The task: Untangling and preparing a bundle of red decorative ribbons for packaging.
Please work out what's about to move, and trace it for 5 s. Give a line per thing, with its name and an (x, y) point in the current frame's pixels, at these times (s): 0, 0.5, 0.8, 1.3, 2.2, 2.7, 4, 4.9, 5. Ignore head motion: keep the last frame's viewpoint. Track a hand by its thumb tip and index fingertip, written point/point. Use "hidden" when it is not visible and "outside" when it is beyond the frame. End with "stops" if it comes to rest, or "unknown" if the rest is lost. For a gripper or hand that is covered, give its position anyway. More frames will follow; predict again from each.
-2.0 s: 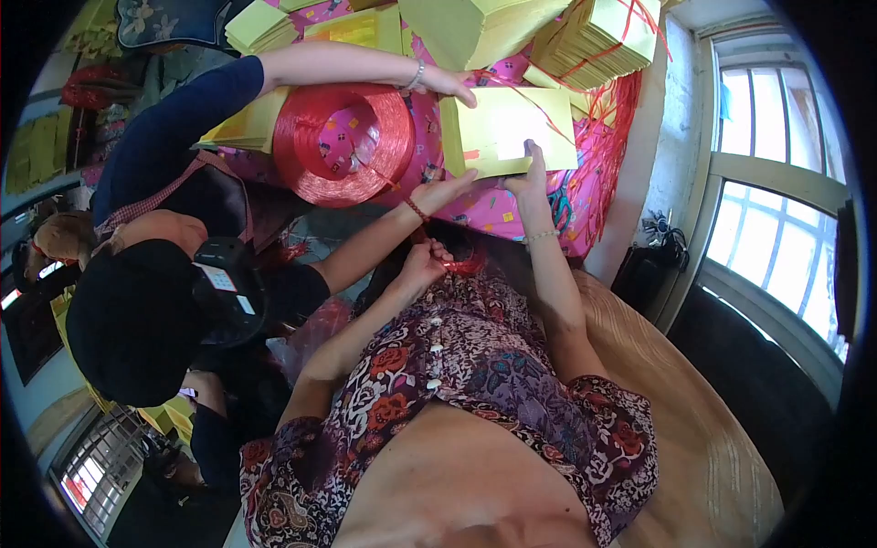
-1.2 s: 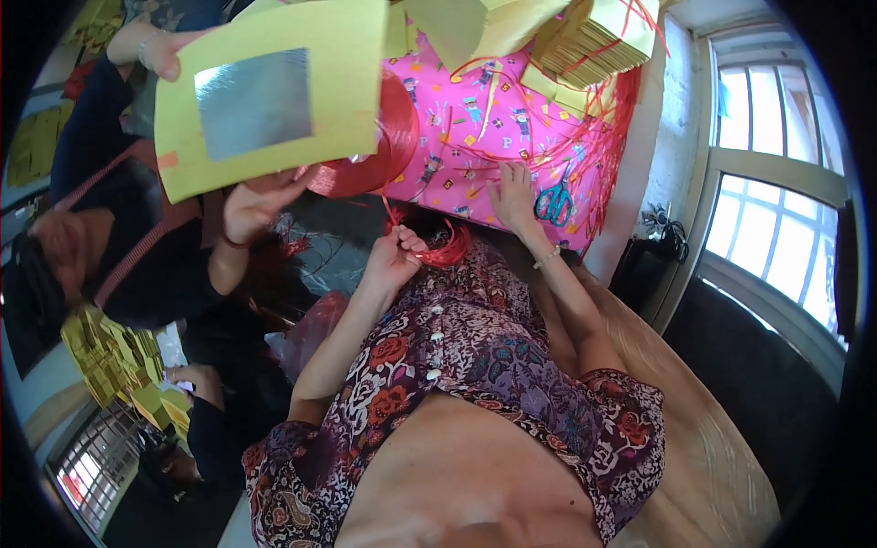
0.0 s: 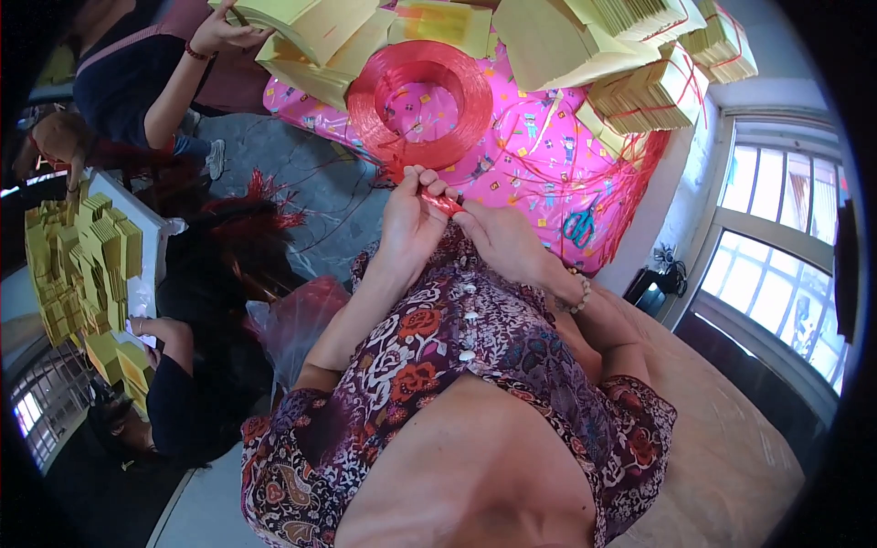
bundle of red ribbon strands: (441, 204) (462, 209) (484, 206) (433, 249) (448, 124) (463, 98) (447, 145) (421, 133) (421, 136)
left hand: (407, 163)/(418, 170) (373, 144)/(373, 150) (346, 127)/(345, 129) (364, 135)/(372, 141) (455, 122)/(462, 114) (468, 110)/(461, 75) (452, 22)/(464, 40) (434, 21)/(443, 42) (438, 26)/(446, 47)
right hand: (461, 217)/(469, 216) (546, 250)/(549, 257) (673, 306)/(655, 309) (547, 211)/(526, 183) (428, 74)/(412, 85) (463, 31)/(446, 61) (436, 95)/(433, 107) outside outside

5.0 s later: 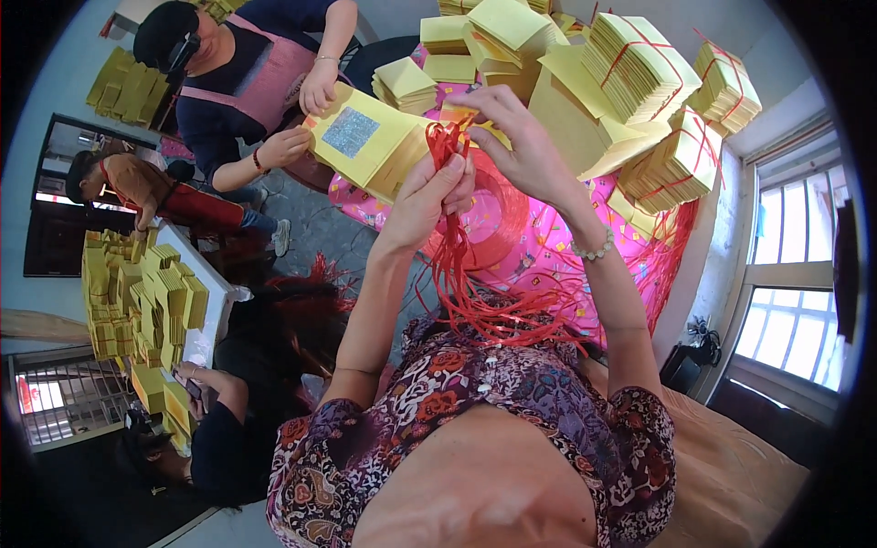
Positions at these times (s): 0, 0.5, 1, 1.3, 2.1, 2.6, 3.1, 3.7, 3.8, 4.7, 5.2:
bundle of red ribbon strands: (452, 247) (448, 259) (441, 227) (409, 208) (453, 261) (462, 256) (452, 257) (467, 250) (469, 251) (480, 242) (503, 215)
left hand: (459, 156)/(468, 172) (470, 154)/(478, 146) (428, 132)/(448, 140) (275, 148)/(282, 157) (310, 269)/(307, 275) (380, 242)/(368, 230) (425, 244)/(426, 247) (392, 241)/(384, 221) (457, 242)/(451, 214) (436, 253)/(422, 212) (456, 233)/(459, 216)
right hand: (476, 119)/(465, 107) (477, 135)/(465, 122) (455, 153)/(428, 121) (442, 234)/(440, 247) (563, 250)/(573, 262) (480, 256)/(497, 257) (471, 259)/(488, 266) (499, 247)/(518, 253) (480, 248)/(501, 252) (499, 240)/(516, 247) (544, 221)/(553, 220)

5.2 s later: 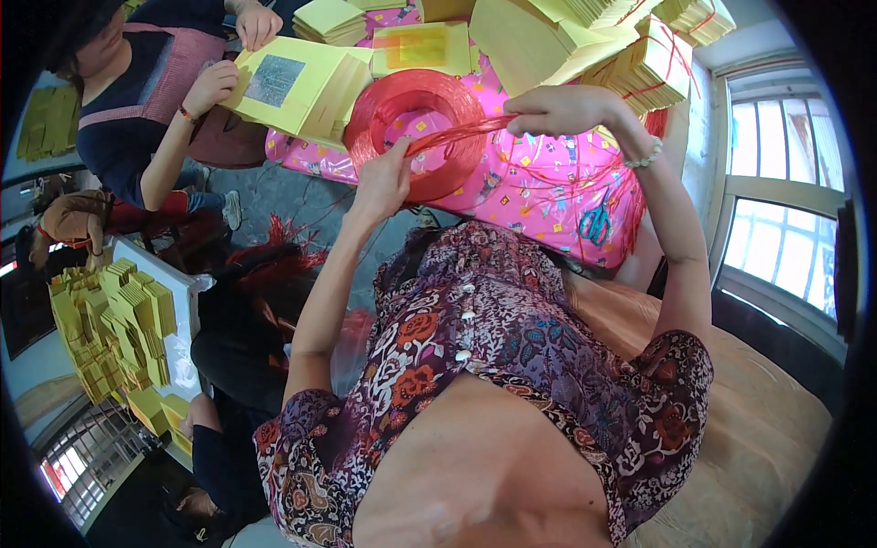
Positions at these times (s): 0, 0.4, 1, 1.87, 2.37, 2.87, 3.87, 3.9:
bundle of red ribbon strands: (459, 134) (459, 129) (459, 97) (464, 114) (450, 121) (545, 116) (422, 172) (421, 172)
left hand: (409, 162)/(409, 143) (474, 125)/(462, 74) (464, 88)/(480, 85) (467, 77)/(477, 91) (463, 122)/(471, 128) (415, 189)/(416, 200) (422, 173)/(430, 167) (421, 173)/(430, 167)
right hand: (508, 135)/(516, 133) (489, 116)/(500, 113) (505, 32)/(488, 35) (442, 71)/(427, 82) outside/(462, 5) (768, 41)/(762, 50) (427, 174)/(424, 149) (428, 174)/(424, 149)

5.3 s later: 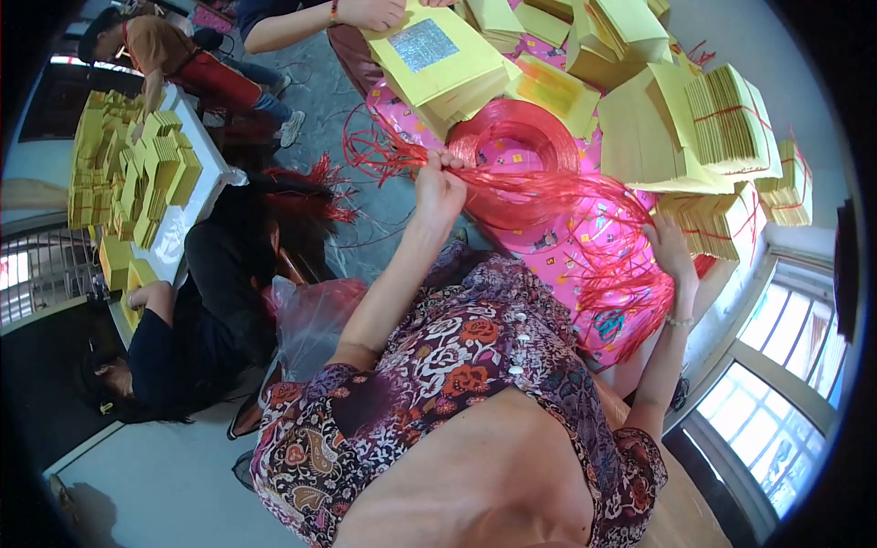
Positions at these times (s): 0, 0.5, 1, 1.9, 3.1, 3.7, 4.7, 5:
bundle of red ribbon strands: (534, 195) (535, 206) (533, 188) (528, 224) (505, 172) (494, 201) (527, 190) (533, 185)
left hand: (430, 148)/(439, 152) (488, 167)/(499, 176) (436, 139)/(449, 139) (529, 167)/(532, 186) (455, 87)/(470, 101) (334, 182)/(333, 182) (383, 150)/(383, 158) (411, 160)/(410, 149)
right hand: (647, 227)/(654, 217) (511, 205)/(519, 196) (620, 236)/(623, 243) (554, 147)/(547, 114) (509, 175)/(487, 184) (608, 230)/(607, 238) (607, 225)/(612, 238) (589, 207)/(593, 218)

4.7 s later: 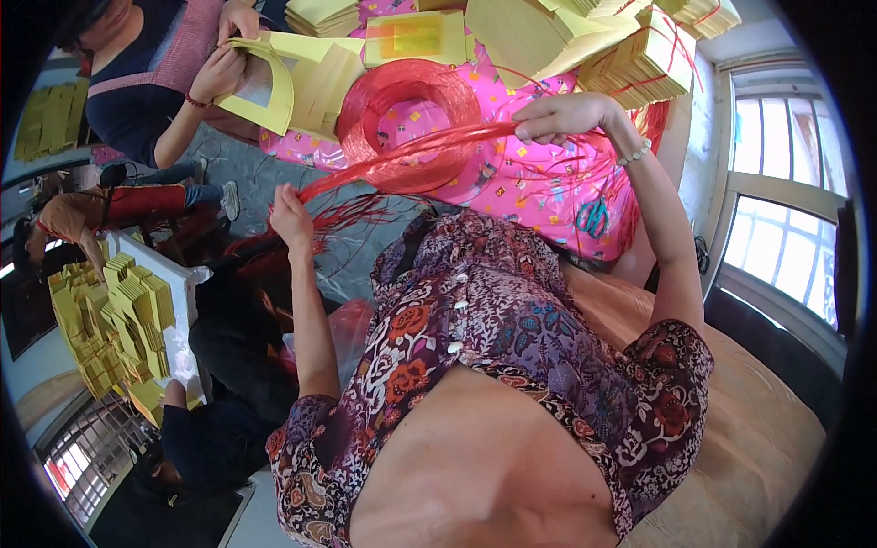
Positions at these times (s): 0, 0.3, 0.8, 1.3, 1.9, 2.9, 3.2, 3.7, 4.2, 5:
bundle of red ribbon strands: (425, 145) (425, 139) (434, 132) (437, 129) (458, 84) (474, 97) (477, 111) (438, 100) (475, 104) (499, 139)
left hand: (286, 186)/(293, 191) (314, 180)/(309, 170) (397, 155)/(389, 147) (373, 175)/(358, 149) (430, 116)/(432, 91) (467, 133)/(476, 149) (468, 147)/(473, 166) (437, 125)/(448, 142) (466, 136)/(472, 148) (407, 174)/(404, 189)
right hand: (518, 135)/(534, 144) (491, 127)/(505, 135) (471, 134)/(489, 140) (496, 117)/(506, 119) (498, 81)/(498, 84) (502, 39)/(493, 34) (507, 57)/(495, 54) (517, 71)/(507, 65) (453, 90)/(450, 130) (623, 92)/(601, 110)

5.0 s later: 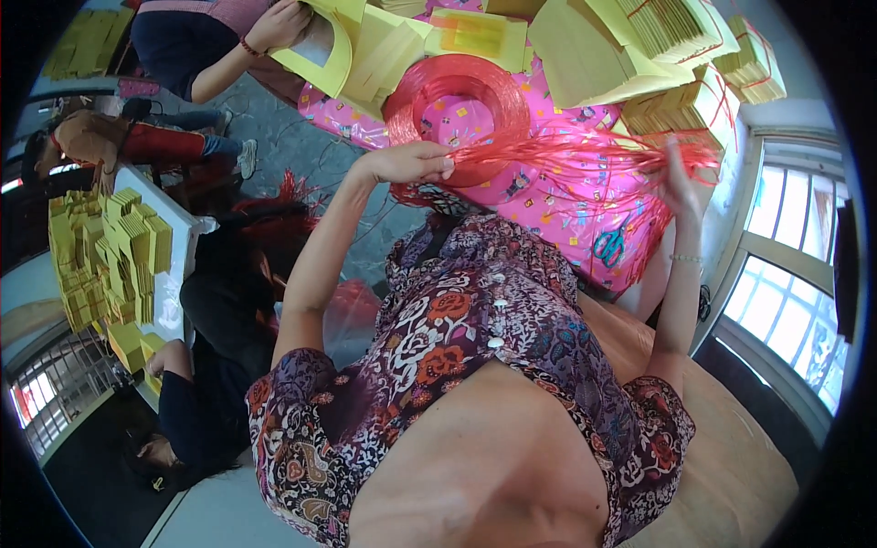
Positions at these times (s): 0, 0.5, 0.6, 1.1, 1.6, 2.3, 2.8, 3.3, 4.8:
bundle of red ribbon strands: (548, 153) (492, 150) (482, 147) (467, 159) (498, 151) (461, 162) (500, 159) (502, 179) (486, 164)
left hand: (452, 165)/(444, 179) (483, 157)/(474, 154) (479, 159)/(471, 156) (440, 138)/(459, 140) (374, 154)/(383, 148) (424, 141)/(436, 144) (386, 144)/(394, 144) (406, 136)/(419, 140) (487, 128)/(495, 145)
right hand: (668, 138)/(644, 150) (485, 163)/(490, 130) (483, 163)/(489, 147) (487, 171)/(501, 163) (630, 145)/(634, 150) (474, 171)/(479, 169) (611, 174)/(616, 179) (620, 165)/(622, 167) (500, 80)/(485, 75)

